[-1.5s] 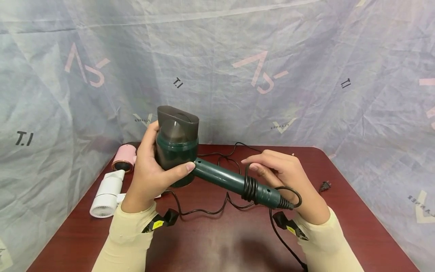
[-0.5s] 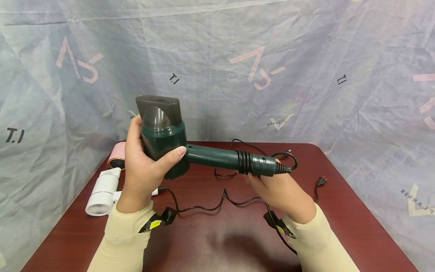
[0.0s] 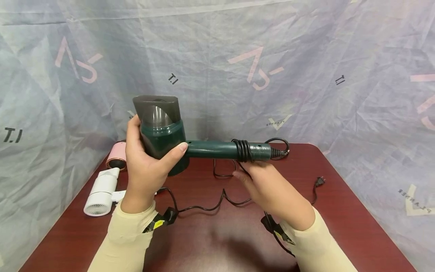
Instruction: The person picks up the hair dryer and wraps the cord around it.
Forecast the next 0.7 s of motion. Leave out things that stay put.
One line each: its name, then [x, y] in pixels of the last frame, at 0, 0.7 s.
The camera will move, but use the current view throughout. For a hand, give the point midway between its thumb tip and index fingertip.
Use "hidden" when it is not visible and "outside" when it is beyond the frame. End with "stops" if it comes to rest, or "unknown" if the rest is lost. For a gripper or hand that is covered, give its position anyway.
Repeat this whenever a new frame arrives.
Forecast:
right hand: [234, 173] [240, 197]

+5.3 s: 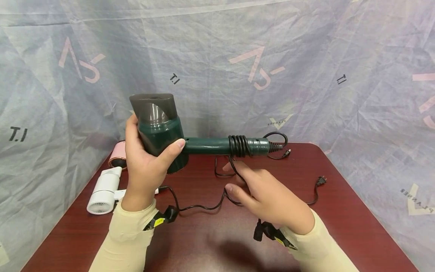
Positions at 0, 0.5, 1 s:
right hand: [226, 181] [228, 183] [234, 177]

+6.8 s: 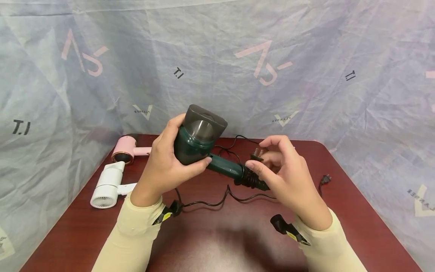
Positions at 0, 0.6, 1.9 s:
right hand: [256, 157] [246, 165] [233, 179]

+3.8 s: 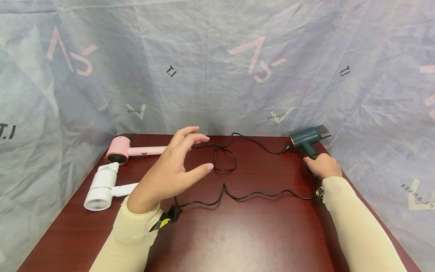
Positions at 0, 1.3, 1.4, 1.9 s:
right hand: [311, 165] [320, 155] [318, 155] [311, 159]

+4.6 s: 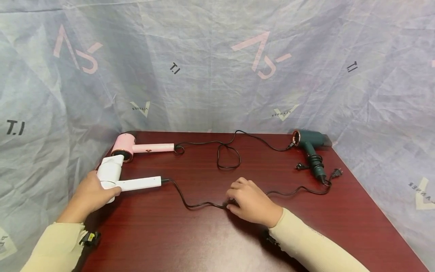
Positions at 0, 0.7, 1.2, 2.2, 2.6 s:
white hair dryer with black cord: [110, 178] [117, 145] [129, 100] [172, 111] [179, 111]
left hand: [109, 186] [117, 146] [135, 103] [166, 113] [172, 114]
right hand: [229, 206] [235, 192] [229, 189] [222, 169] [228, 179]

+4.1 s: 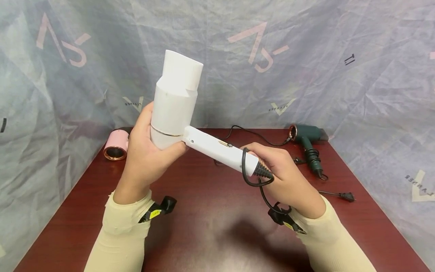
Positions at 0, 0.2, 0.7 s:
white hair dryer with black cord: [177, 112] [174, 110] [165, 103]
left hand: [178, 121] [176, 119] [168, 112]
right hand: [244, 163] [247, 167] [232, 176]

